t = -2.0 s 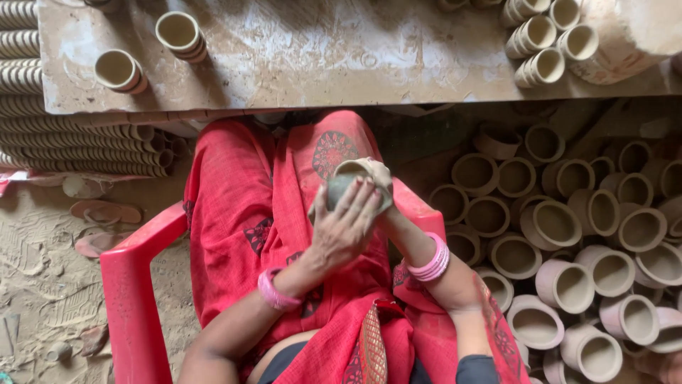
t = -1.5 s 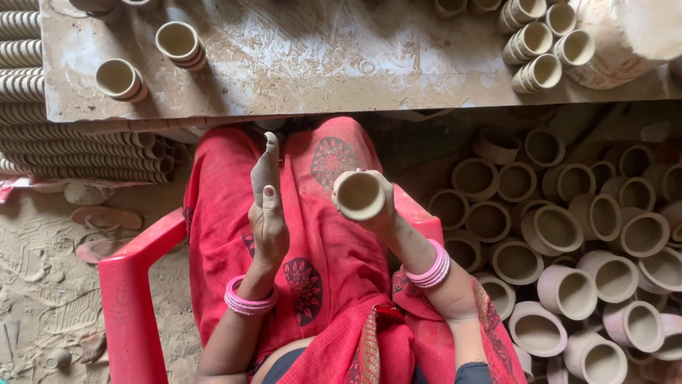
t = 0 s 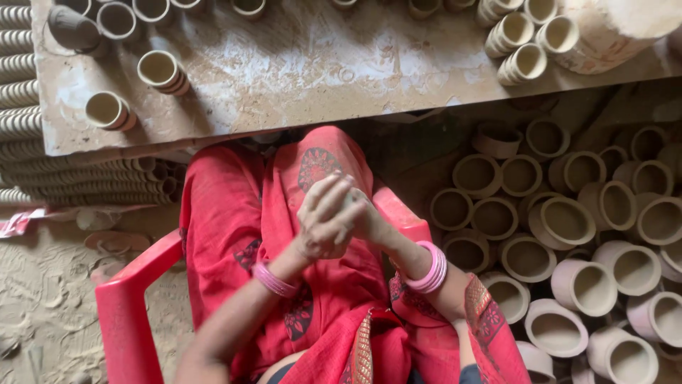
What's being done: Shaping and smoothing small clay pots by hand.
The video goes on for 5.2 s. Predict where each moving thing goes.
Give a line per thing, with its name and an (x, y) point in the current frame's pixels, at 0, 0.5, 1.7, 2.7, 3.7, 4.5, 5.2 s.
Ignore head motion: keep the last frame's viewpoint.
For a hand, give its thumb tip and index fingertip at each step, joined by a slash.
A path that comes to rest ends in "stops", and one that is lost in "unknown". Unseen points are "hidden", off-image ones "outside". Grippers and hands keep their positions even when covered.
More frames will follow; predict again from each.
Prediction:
small pale clay cup: hidden hidden (347, 197) (366, 142) (319, 180) (274, 224) (294, 229)
flat grey sanding pad: (321, 207) (325, 208) (318, 209) (308, 207) (247, 210) (264, 251) (270, 243)
left hand: (354, 218)/(362, 200) (363, 234)/(379, 220) (313, 174)/(329, 164) (285, 178)/(302, 161) (218, 182)/(233, 168) (242, 197)/(272, 181) (257, 210)/(280, 190)
right hand: (331, 191)/(337, 192) (324, 205)/(330, 196) (370, 183)/(346, 190) (396, 143)/(357, 143) (356, 184)/(321, 166) (283, 247)/(301, 211) (281, 253)/(312, 209)

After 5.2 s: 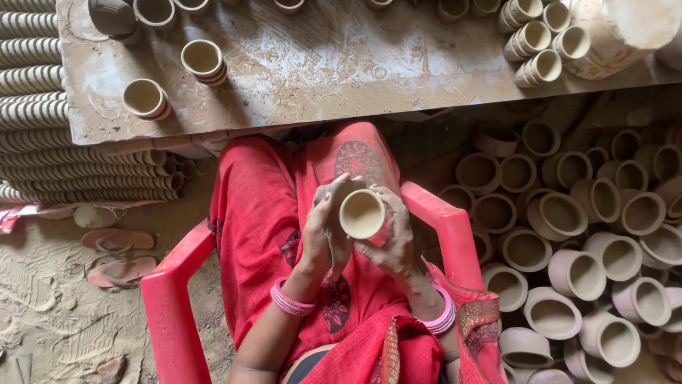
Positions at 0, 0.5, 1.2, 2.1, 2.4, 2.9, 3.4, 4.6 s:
small pale clay cup: (362, 214) (399, 209) (406, 209) (405, 221) (407, 218) (407, 216) (404, 214) (422, 207)
flat grey sanding pad: (338, 229) (341, 222) hidden (356, 218) (357, 217) (365, 231) (361, 212) (338, 208)
left hand: (326, 195)/(345, 176) (322, 200)/(342, 178) (381, 244)/(381, 211) (385, 234)/(386, 207) (384, 235)/(388, 212) (392, 253)/(403, 231) (390, 232)/(395, 207) (346, 214)/(351, 188)
right hand: (349, 239)/(381, 195) (428, 218)/(399, 192) (443, 191)/(401, 188) (407, 210)/(415, 196) (402, 209)/(412, 197) (436, 200)/(406, 191) (428, 196)/(404, 187) (435, 200)/(403, 190)

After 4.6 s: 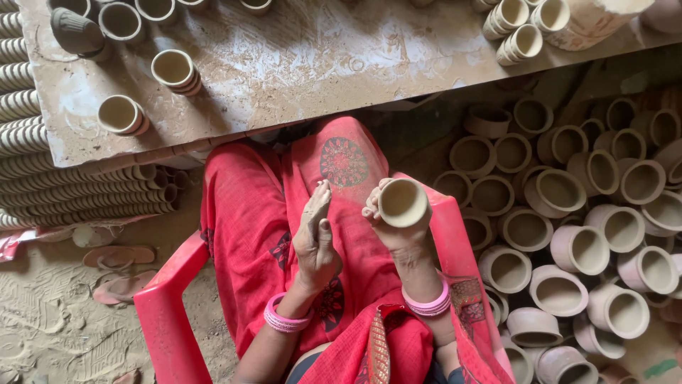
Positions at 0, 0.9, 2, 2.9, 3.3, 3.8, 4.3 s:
flat grey sanding pad: (317, 213) (355, 220) (354, 219) (335, 227) hidden hidden hidden
left hand: (324, 218)/(327, 192) (385, 243)/(385, 213) (396, 254)/(379, 215) (336, 234)/(322, 187) (357, 247)/(348, 200) (374, 255)/(363, 208) (375, 248)/(363, 204)
right hand: (414, 194)/(383, 188) (406, 196)/(385, 198) (372, 221)/(377, 208) (397, 190)/(379, 198) (417, 199)/(388, 198) (402, 191)/(385, 199) (427, 190)/(384, 186)

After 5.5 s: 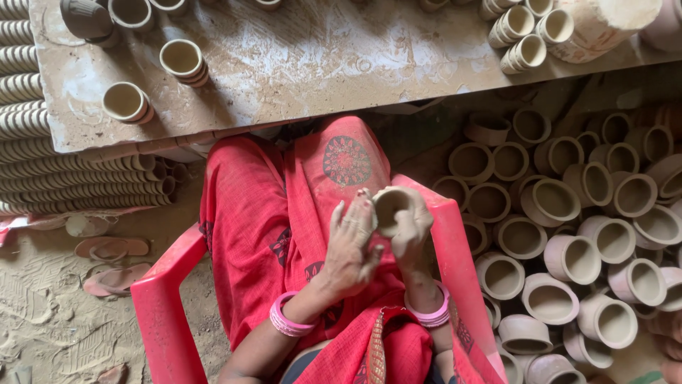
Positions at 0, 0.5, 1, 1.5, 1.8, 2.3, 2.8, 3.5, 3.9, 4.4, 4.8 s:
small pale clay cup: (393, 210) (371, 215) (415, 182) (416, 179) (385, 192) (384, 210) (402, 202) (388, 208) (383, 208) (372, 215) (380, 200)
flat grey sanding pad: hidden (339, 220) (283, 201) (263, 195) (284, 196) (287, 202) (293, 204) (340, 214) (359, 231) (353, 232) (360, 244)
left hand: (382, 244)/(367, 201) (330, 218)/(331, 180) (267, 199)/(269, 165) (238, 201)/(251, 170) (271, 199)/(295, 174) (259, 202)/(281, 176) (270, 205)/(291, 182) (321, 209)/(337, 192) (357, 230)/(367, 220) (361, 228)/(370, 219) (359, 227)/(367, 224)
right hand: (406, 205)/(394, 190) (413, 189)/(383, 189) (422, 192)/(425, 174) (398, 194)/(413, 182) (377, 214)/(386, 187) (418, 203)/(397, 187) (430, 197)/(404, 180) (418, 203)/(390, 180) (393, 212)/(384, 181) (384, 214)/(368, 191) (399, 181)/(366, 190)

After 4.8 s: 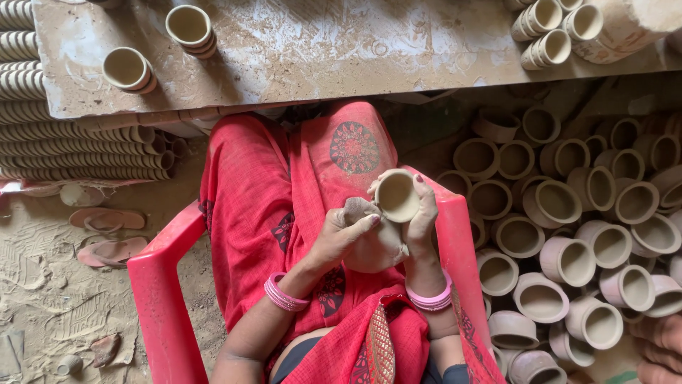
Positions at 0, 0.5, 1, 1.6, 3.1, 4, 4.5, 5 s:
small pale clay cup: (397, 195) (398, 192) (375, 201) (404, 178) hidden hidden hidden hidden
flat grey sanding pad: (371, 238) (357, 224) (342, 194) (302, 198) (290, 202) (286, 170) (285, 180) (285, 179)
left hand: (372, 220)/(379, 218) (354, 222)/(363, 215) (347, 212)/(350, 173) (290, 187)/(296, 177) (276, 188)/(286, 178) (270, 163)/(283, 158) stops
right hand: (420, 177)/(384, 183) (415, 175)/(384, 179) (399, 183)/(368, 187) (426, 170)/(393, 163) (376, 144)/(347, 140) (243, 232)/(226, 202) unknown

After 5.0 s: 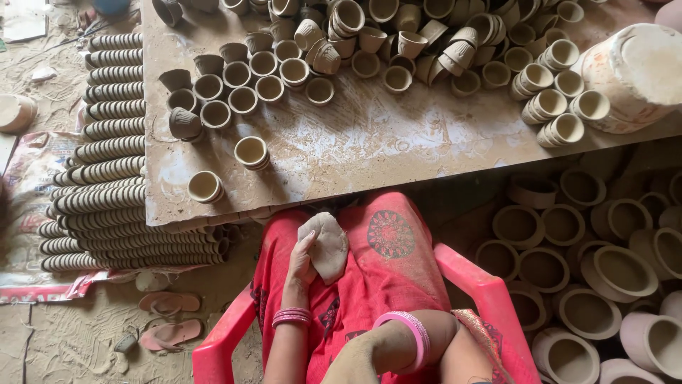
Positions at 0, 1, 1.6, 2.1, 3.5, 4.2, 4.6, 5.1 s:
flat grey sanding pad: (325, 245) (323, 244) (321, 257) (323, 255) (313, 250) (307, 248) (307, 246) (304, 239)
small ribbed clay cup with rough rim: (397, 79) (397, 79) (397, 79) (397, 79) (414, 194) (427, 230) (427, 244) (443, 237)
left hand: (314, 232)/(322, 223) (310, 230)/(319, 221) (312, 242)/(325, 234) (310, 242)/(323, 235) (303, 235)/(314, 224) (299, 231)/(310, 222) (297, 232)/(309, 224) (296, 229)/(306, 217)

